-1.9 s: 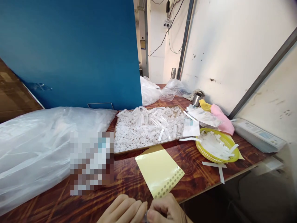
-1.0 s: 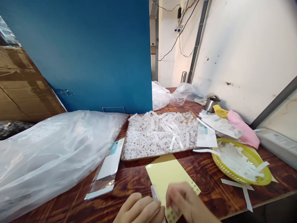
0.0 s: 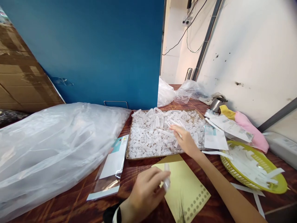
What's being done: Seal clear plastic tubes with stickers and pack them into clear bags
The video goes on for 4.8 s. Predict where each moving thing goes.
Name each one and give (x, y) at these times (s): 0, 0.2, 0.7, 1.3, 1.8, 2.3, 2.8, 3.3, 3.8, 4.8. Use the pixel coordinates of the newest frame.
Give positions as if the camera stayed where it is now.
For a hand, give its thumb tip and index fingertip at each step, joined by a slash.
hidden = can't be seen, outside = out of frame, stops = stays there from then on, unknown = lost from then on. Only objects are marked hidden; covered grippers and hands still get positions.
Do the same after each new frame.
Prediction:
clear plastic tube: (167, 177) (160, 158) (171, 173) (173, 186) (173, 187) (173, 188) (173, 189) (174, 188) (174, 189) (167, 174)
left hand: (165, 180)/(170, 175) (158, 165)/(156, 162) (167, 176)/(171, 174) (166, 183)/(171, 185) (167, 183)/(170, 186) (167, 183)/(170, 186) (167, 183)/(170, 187) (168, 184)/(170, 186) (167, 184)/(170, 186) (170, 177)/(172, 171)
right hand: (174, 131)/(168, 130) (183, 140)/(179, 141) (195, 203)/(190, 196) (210, 189)/(206, 191) (205, 183)/(202, 189) (206, 185)/(202, 190) (207, 192)/(198, 184) (204, 189)/(204, 192) (206, 190)/(200, 187) (191, 182)/(190, 183)

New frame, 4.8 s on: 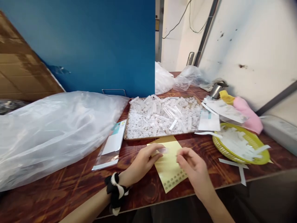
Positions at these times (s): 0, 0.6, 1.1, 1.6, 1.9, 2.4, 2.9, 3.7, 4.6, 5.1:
clear plastic tube: (160, 151) (164, 151) (165, 154) (176, 150) (189, 141) (194, 139) (193, 140) (191, 140) (147, 192) (162, 171)
clear bag with printed card: (111, 144) (111, 144) (111, 144) (111, 144) (111, 144) (111, 144) (111, 144) (111, 144) (111, 144) (114, 153)
white adhesive backing strip: (105, 165) (105, 165) (105, 165) (105, 165) (105, 165) (105, 165) (105, 165) (105, 165) (105, 165) (113, 176)
left hand: (162, 153)/(165, 148) (161, 153)/(165, 150) (162, 156)/(166, 153) (177, 154)/(181, 139) (165, 110)/(171, 113) (156, 103)/(157, 104) (166, 111)/(170, 111) (170, 125)/(168, 124) (138, 180)/(138, 168) (112, 185)/(108, 157)
right hand: (179, 155)/(179, 157) (170, 149)/(170, 154) (168, 152)/(171, 153) (180, 149)/(183, 154) (197, 147)/(194, 146) (203, 145)/(196, 144) (202, 144)/(195, 144) (200, 146)/(195, 145) (144, 192)/(145, 185) (165, 169)/(166, 169)

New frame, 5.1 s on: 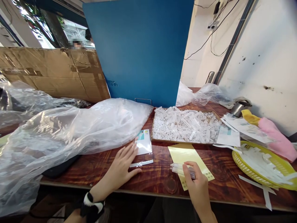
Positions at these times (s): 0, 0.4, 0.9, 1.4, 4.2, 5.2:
clear plastic tube: (182, 168) (185, 168) (177, 172) (175, 174) hidden hidden
clear bag with printed card: (142, 147) (140, 165) (150, 162) (156, 162) (169, 152) (176, 153)
white adhesive backing strip: (142, 164) (156, 184) (164, 169) (171, 168) hidden (170, 180)
left hand: (141, 170)/(140, 148) (146, 193)/(153, 176) (157, 168)/(165, 161) (163, 169)/(172, 161) (173, 155)/(176, 151) (172, 171)/(168, 180)
right hand: (185, 166)/(184, 168) (189, 164)/(188, 167) (182, 167)/(180, 170) (174, 179)/(176, 164) (185, 173)/(184, 163) (174, 180)/(171, 181)

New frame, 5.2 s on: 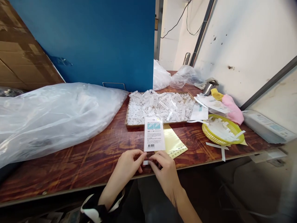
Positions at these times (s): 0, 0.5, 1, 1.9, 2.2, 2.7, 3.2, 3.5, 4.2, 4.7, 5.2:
clear bag with printed card: (154, 136) (154, 136) (151, 135) (151, 141) (150, 141) (150, 148) (149, 147) (150, 145) stops
white adhesive backing strip: (146, 162) (148, 163) (150, 163) (223, 127) hidden hidden hidden hidden hidden hidden hidden
left hand: (148, 153)/(145, 163) (147, 155)/(143, 166) (146, 154)/(142, 164) (142, 155)/(137, 167) (136, 154)/(135, 166) (139, 164)/(145, 162) (140, 168)/(144, 167) (142, 162)/(146, 160) (146, 150)/(145, 151) (143, 149)/(146, 151) (146, 154)/(147, 154)
right hand: (151, 161)/(147, 163) (147, 160)/(146, 164) (153, 164)/(153, 168) (215, 128)/(217, 125) (162, 152)/(159, 147) (165, 162)/(157, 160) (163, 169)/(155, 168) (162, 163)/(156, 163) (161, 157)/(162, 161) (159, 156)/(162, 161) (159, 156)/(162, 161)

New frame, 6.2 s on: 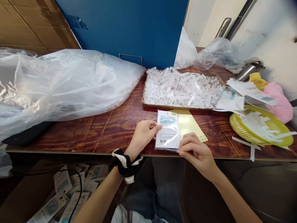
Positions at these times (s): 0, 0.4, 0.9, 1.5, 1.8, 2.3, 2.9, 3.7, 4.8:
left hand: (162, 125)/(160, 131) (164, 126)/(161, 132) (154, 125)/(152, 117) (149, 143)/(154, 144) (148, 145)/(155, 145) (151, 144)/(157, 144) (151, 146)/(157, 145) (157, 137)/(161, 140) (165, 125)/(161, 129)
right hand: (180, 152)/(179, 156) (179, 141)/(179, 147) (183, 143)/(176, 142) (178, 150)/(184, 131) (182, 151)/(176, 150) (184, 148)/(182, 148) (186, 154)/(180, 154) (185, 142)/(180, 143) (183, 138)/(182, 139)

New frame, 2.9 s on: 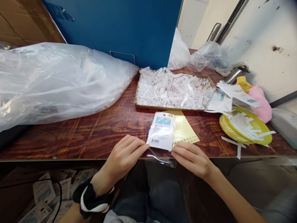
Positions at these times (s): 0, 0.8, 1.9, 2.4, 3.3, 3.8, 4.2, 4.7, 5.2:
clear bag with printed card: (161, 132) (163, 130) (164, 128) (164, 128) (164, 129) (164, 129) (163, 129) (159, 122) (157, 123)
left hand: (144, 149)/(149, 148) (150, 140)/(154, 142) (158, 126)/(154, 131) (158, 129)/(155, 127) (156, 130)/(156, 127) (157, 128)/(157, 127) (154, 127)/(157, 128) (152, 132)/(148, 127) (159, 140)/(152, 137)
right hand: (179, 156)/(172, 156) (177, 144)/(173, 145) (176, 140)/(175, 141) (174, 140)/(174, 142) (173, 141)/(174, 144) (172, 141)/(174, 144) (171, 141)/(173, 143) (177, 136)/(190, 121) (171, 131)/(163, 125)

